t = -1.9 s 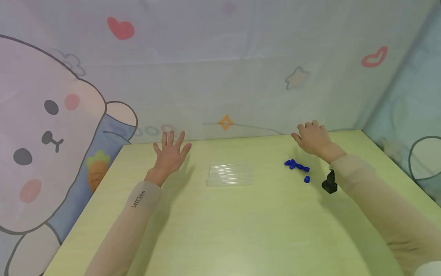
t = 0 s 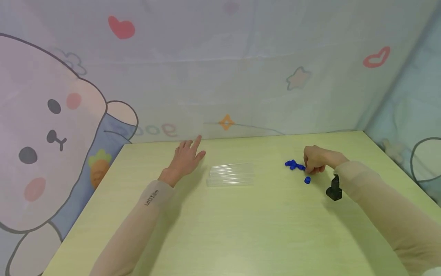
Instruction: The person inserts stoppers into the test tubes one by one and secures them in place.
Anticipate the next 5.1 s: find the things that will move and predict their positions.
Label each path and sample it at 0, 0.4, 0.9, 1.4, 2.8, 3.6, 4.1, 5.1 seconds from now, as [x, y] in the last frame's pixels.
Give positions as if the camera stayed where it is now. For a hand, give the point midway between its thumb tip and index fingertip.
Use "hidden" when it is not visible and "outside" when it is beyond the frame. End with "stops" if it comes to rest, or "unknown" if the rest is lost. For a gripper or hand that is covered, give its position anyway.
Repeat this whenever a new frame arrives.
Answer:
clear test tube: [232, 165] [232, 165] [232, 165] [232, 165] [231, 157] [228, 150] [231, 149] [237, 149]
blue stopper: hidden hidden hidden hidden hidden [293, 152] [276, 142] [261, 145]
left hand: [202, 143] [211, 146] [222, 154] [225, 163] [222, 157] [218, 151] [222, 150] [228, 150]
right hand: [300, 170] [300, 169] [300, 169] [300, 169] [301, 170] [289, 154] [273, 144] [259, 145]

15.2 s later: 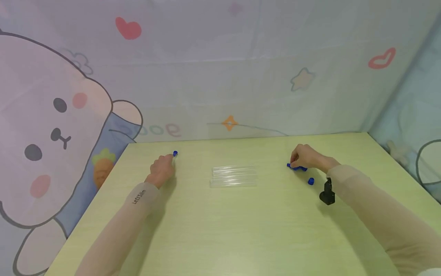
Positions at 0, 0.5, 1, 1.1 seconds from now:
left hand: [172, 162] [172, 160] [186, 153] [189, 153]

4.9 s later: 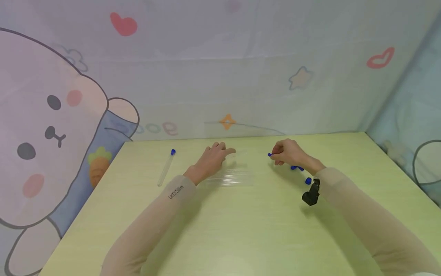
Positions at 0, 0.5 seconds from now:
blue stopper: [270, 155] [262, 145]
right hand: [267, 156] [259, 146]

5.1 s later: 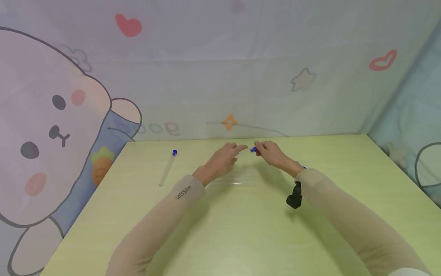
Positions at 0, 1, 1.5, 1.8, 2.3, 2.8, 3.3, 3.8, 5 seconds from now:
clear test tube: [235, 153] [218, 153] [206, 153] [198, 152] [186, 154] [179, 154] hidden hidden [176, 166]
blue stopper: [254, 150] [233, 146] [219, 142] [210, 141] [194, 143] [183, 145] [180, 148] [180, 151] [182, 151]
left hand: [238, 153] [221, 151] [208, 149] [200, 148] [187, 150] [179, 152] [177, 155] [177, 156] [208, 158]
right hand: [253, 149] [287, 161] stops

